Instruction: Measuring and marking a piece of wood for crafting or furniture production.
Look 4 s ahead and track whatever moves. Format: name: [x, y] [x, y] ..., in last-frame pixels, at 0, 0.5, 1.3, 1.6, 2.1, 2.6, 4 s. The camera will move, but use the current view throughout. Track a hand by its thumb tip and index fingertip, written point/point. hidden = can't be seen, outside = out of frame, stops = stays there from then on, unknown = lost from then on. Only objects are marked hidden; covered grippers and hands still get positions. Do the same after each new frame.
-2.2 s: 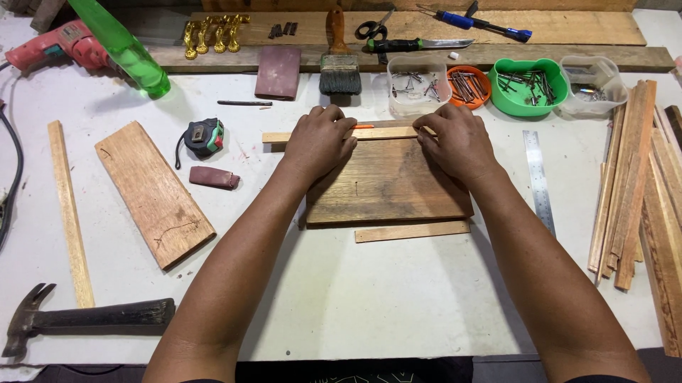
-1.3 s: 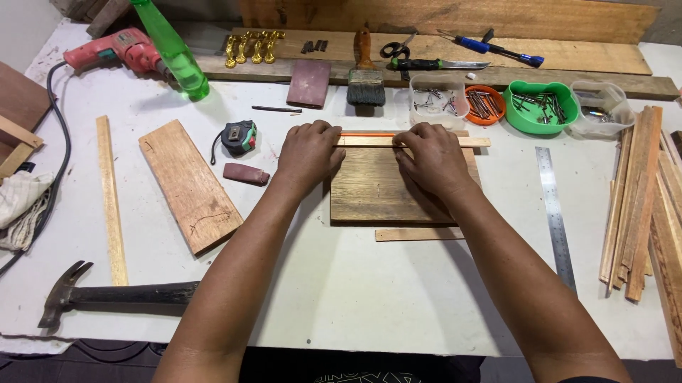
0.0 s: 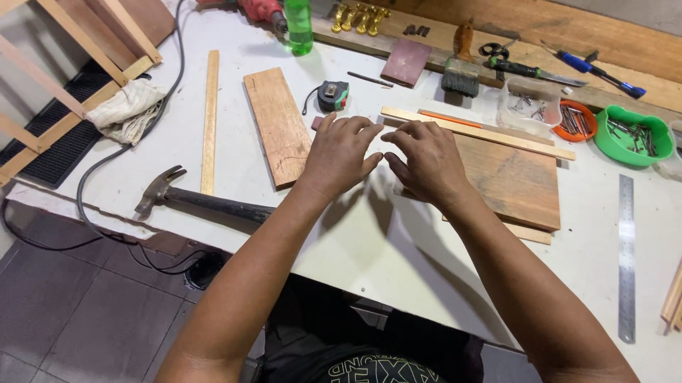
long tan wooden strip: [210, 120] [210, 120] [218, 119] [211, 102] [210, 100] [218, 91] [294, 121]
left hand: [380, 157]/[379, 127] [275, 149]/[267, 122] [224, 160]/[214, 145] [220, 132]/[204, 111] [215, 137]/[207, 113] [229, 128]/[218, 107] [295, 146]/[290, 129]
right hand: [390, 160]/[386, 140] [283, 152]/[273, 133] [229, 156]/[218, 142] [225, 139]/[211, 121] [216, 142]/[209, 120] [225, 138]/[218, 112] [301, 160]/[298, 136]

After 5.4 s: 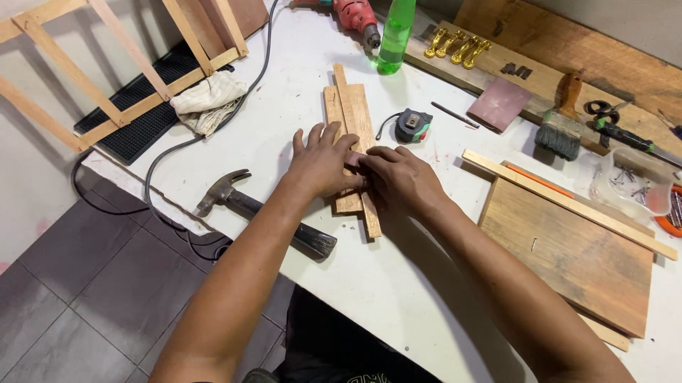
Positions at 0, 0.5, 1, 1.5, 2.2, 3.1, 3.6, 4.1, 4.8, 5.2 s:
small folded maroon sandpaper: [355, 160] [356, 162] [352, 117] [352, 154] [341, 100] [344, 120] [348, 122] [354, 147] [343, 101] [358, 146]
left hand: [361, 187]/[355, 139] [360, 188]/[341, 117] [367, 190]/[337, 123] [354, 187]/[332, 121] [359, 187]/[330, 122] [354, 179]/[329, 117] [353, 183]/[332, 120] [347, 175]/[333, 114] [358, 176]/[331, 115] [353, 170]/[339, 112]
right hand: [372, 180]/[360, 155] [374, 188]/[360, 159] [371, 137]/[351, 114] [363, 176]/[352, 150] [356, 113]/[341, 90] [355, 135]/[342, 109] [362, 139]/[346, 120] [370, 171]/[352, 146] [354, 113]/[338, 93] [368, 164]/[355, 148]

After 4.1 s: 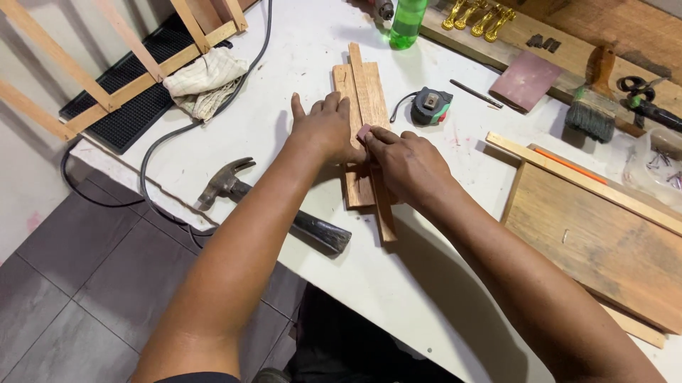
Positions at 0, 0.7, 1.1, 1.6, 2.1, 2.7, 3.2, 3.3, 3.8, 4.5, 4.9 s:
long tan wooden strip: [371, 140] [368, 138] [378, 136] [371, 136] [371, 139] [373, 136] [370, 135] [373, 144] [380, 175] stops
small folded maroon sandpaper: [364, 133] [351, 74] [370, 131] [354, 82] [357, 92] [367, 119] [358, 75] [360, 83] [371, 128] [363, 96] [365, 124]
left hand: [357, 165]/[342, 96] [370, 167]/[340, 97] [364, 159]/[349, 93] [369, 162]/[343, 93] [368, 164]/[345, 97] [367, 164]/[345, 96] [375, 164]/[343, 93] [374, 154]/[344, 95] [369, 149]/[347, 94] [372, 152]/[346, 93] [364, 149]/[342, 94]
right hand: [384, 162]/[364, 134] [366, 95]/[348, 72] [382, 154]/[368, 136] [370, 106]/[354, 81] [374, 117]/[355, 92] [382, 142]/[366, 119] [376, 96]/[354, 76] [376, 110]/[357, 83] [387, 156]/[371, 129] [376, 118]/[361, 96] [383, 145]/[366, 124]

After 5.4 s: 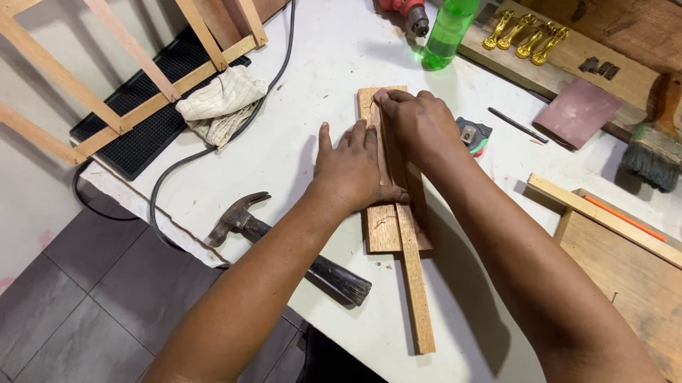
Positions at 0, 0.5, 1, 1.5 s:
long tan wooden strip: [403, 213] [410, 227] [404, 216] [409, 224]
small folded maroon sandpaper: [380, 97] [400, 180] [383, 102] [403, 180]
left hand: [409, 200]/[368, 126] [396, 195]/[374, 129] [411, 198]/[369, 125] [402, 197]/[374, 128]
right hand: [397, 120]/[380, 96] [420, 207]/[403, 186] [390, 110]/[383, 104] [426, 202]/[407, 187]

